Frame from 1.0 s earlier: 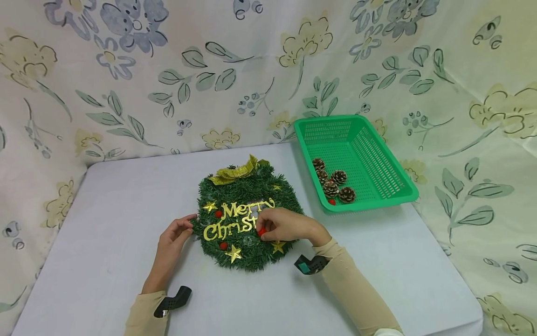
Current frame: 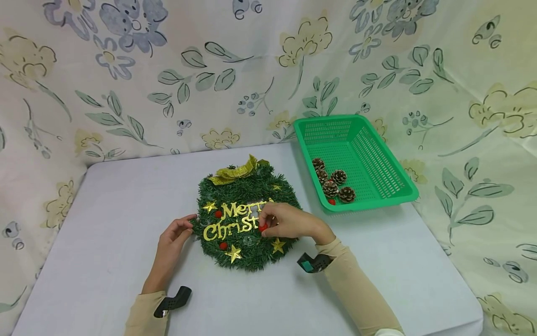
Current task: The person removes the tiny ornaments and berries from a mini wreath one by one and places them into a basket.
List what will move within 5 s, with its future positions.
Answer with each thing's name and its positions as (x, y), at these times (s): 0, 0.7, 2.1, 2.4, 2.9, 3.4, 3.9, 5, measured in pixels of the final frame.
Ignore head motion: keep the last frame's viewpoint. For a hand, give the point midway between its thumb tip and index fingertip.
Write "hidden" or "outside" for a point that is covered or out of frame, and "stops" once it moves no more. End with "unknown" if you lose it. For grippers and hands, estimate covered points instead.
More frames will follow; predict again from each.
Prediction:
small red berry: (263, 228) (264, 222) (269, 210) (273, 205) (278, 201) (284, 196) (288, 191) (302, 178)
right hand: (261, 233) (262, 226) (268, 214) (271, 210) (277, 204) (281, 199) (287, 195) (300, 181)

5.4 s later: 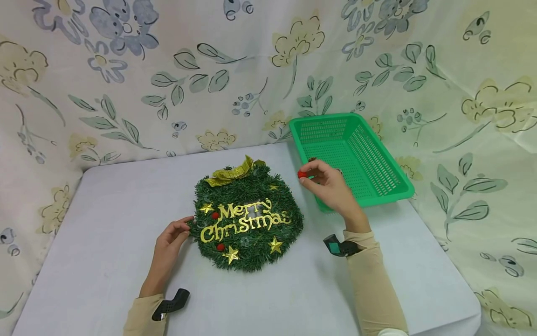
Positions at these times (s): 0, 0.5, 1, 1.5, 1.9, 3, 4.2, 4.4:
small red berry: (302, 175) (311, 171) (318, 168) (328, 167) (334, 165) (338, 163) (331, 197) (331, 197)
right hand: (300, 177) (309, 173) (317, 170) (325, 166) (330, 165) (335, 163) stops

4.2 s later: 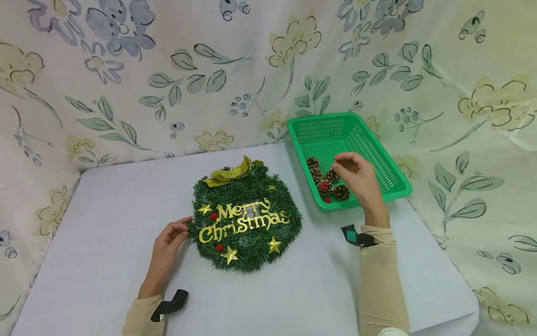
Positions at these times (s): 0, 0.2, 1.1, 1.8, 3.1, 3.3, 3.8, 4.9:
right hand: (333, 161) (333, 162) (314, 168) (283, 182) (233, 200) (228, 204) (216, 220) (213, 239)

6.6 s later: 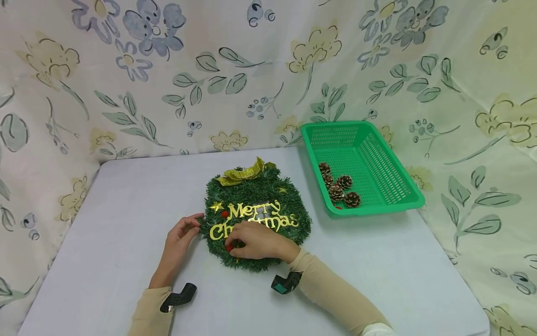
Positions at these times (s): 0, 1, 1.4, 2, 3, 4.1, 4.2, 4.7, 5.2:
small red berry: (229, 247) (229, 248) (231, 249) (233, 244) (241, 231) (256, 210) (258, 208) (268, 199) (278, 191)
right hand: (227, 253) (227, 252) (228, 254) (227, 249) (235, 235) (253, 213) (255, 211) (265, 201) (275, 193)

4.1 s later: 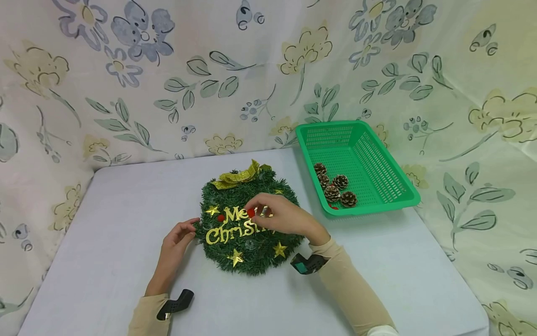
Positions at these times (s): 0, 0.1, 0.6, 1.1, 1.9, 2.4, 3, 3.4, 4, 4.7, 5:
small red berry: (251, 213) (253, 211) (262, 201) (272, 193) (288, 181) (298, 178) (310, 172) (317, 168) (324, 166) (330, 163) (333, 163)
right hand: (248, 216) (250, 214) (260, 204) (270, 195) (286, 183) (295, 179) (307, 171) (314, 167) (321, 165) (327, 163) (330, 163)

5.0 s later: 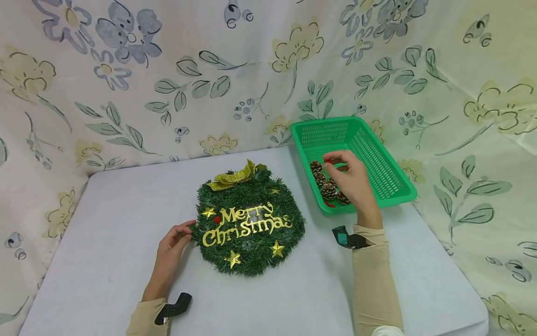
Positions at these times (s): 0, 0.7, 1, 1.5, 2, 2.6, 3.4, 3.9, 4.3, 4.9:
right hand: (324, 161) (329, 159) (330, 159) (327, 160) (329, 159) (332, 160) (307, 150) (281, 152) (262, 157) (240, 163)

